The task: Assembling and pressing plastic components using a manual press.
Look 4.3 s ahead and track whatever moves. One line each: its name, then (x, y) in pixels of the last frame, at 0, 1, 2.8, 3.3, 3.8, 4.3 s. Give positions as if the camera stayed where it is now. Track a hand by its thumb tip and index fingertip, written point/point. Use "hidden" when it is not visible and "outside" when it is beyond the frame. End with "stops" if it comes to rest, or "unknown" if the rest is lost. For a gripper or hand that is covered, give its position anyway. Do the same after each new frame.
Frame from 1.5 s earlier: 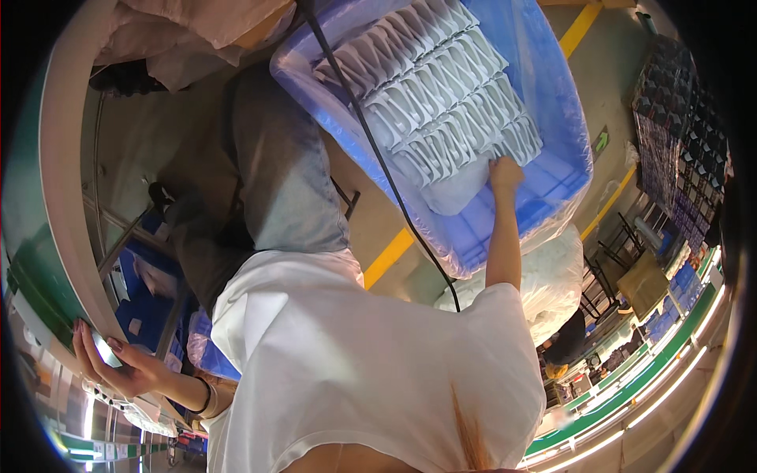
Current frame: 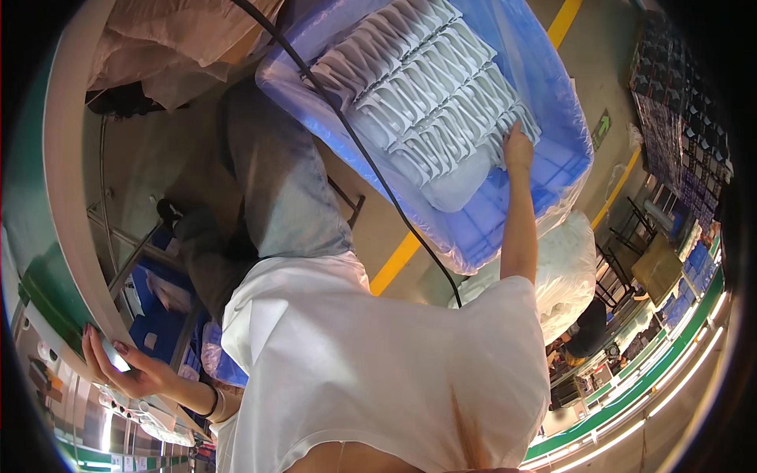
left hand: (109, 346)/(88, 329) (109, 344)/(90, 328) (107, 342)/(89, 326) (109, 335)/(92, 320) (112, 334)/(93, 319) (109, 326)/(87, 316)
right hand: (510, 135)/(513, 133) (505, 145)/(507, 145) (516, 146)/(521, 146) (509, 154)/(513, 157) (511, 150)/(511, 153) (494, 141)/(526, 126)

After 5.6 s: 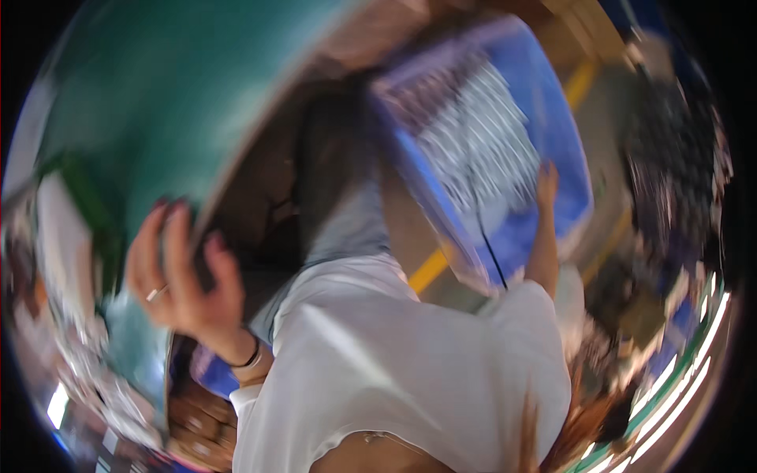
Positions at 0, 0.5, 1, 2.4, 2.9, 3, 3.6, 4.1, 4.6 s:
left hand: (201, 228)/(180, 202) (193, 232)/(176, 221) (185, 234)/(167, 219) (188, 239)/(170, 215) (183, 240)/(166, 218) (183, 237)/(165, 217) (174, 242)/(159, 221) (173, 243)/(157, 221) (180, 238)/(158, 218)
right hand: (542, 164)/(549, 159) (516, 182)/(535, 180) (516, 200)/(513, 203) (485, 191)/(489, 181) (481, 191)/(484, 181) (482, 190)/(484, 180) (490, 183)/(493, 179) (495, 183)/(496, 179) (497, 181)/(498, 177)

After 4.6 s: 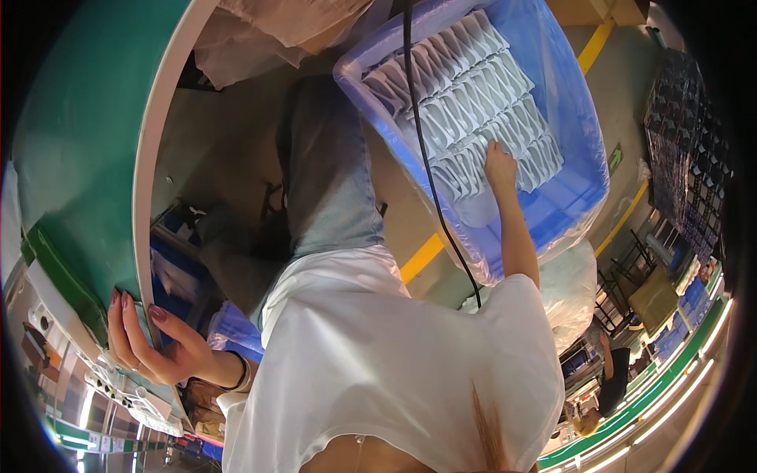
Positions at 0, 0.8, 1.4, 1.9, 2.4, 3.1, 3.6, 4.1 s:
right hand: (493, 152)/(494, 147) (497, 142)/(499, 141) (498, 161)/(492, 172) (495, 164)/(489, 170) (506, 161)/(497, 163) (476, 138)/(494, 124) (497, 177)/(496, 179) (476, 180)/(477, 181)

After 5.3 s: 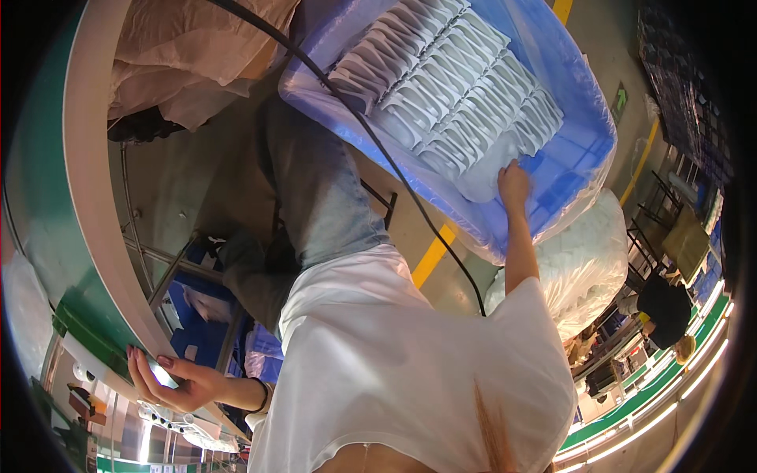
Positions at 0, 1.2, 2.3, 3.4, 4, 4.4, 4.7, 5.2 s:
right hand: (505, 168)/(511, 168) (489, 143)/(489, 141) (488, 130)/(497, 126) (512, 158)/(516, 155) (516, 137)/(516, 132) (489, 163)/(491, 162) (455, 171)/(453, 172) (482, 152)/(486, 148)

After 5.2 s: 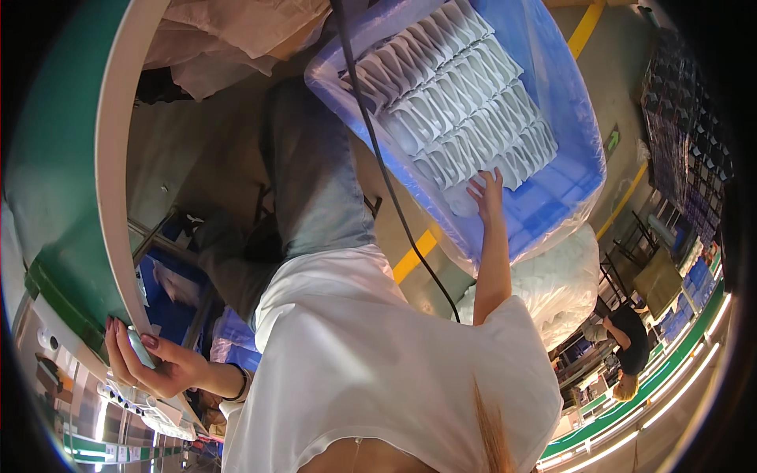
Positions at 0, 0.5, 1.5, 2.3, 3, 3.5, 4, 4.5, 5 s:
right hand: (476, 171)/(479, 167) (475, 165)/(489, 151) (489, 188)/(495, 187) (439, 171)/(443, 168) (442, 158)/(441, 141) (474, 168)/(486, 164) (476, 160)/(476, 157) (478, 159)/(476, 166) (479, 165)/(479, 164)

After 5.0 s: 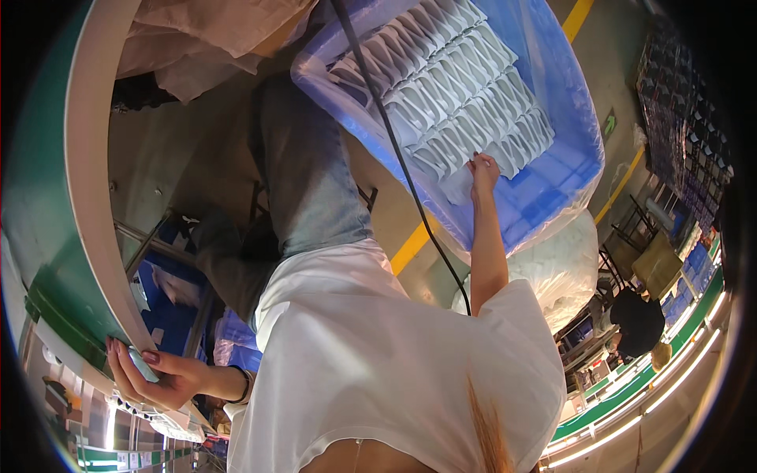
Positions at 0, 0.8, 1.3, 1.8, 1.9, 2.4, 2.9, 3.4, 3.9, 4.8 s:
white curved plastic component: hidden hidden (481, 179) (478, 176) (477, 176) (482, 167) (496, 171) (501, 164) (501, 154) (508, 157)
right hand: (475, 154)/(476, 153) (475, 153)/(473, 152) (494, 173)/(506, 165) (501, 174)/(503, 169) (499, 169)/(499, 161) (483, 171)/(485, 159) (493, 172)/(498, 163) (501, 178)/(500, 174) (503, 162)/(504, 157) (530, 175)/(532, 170)

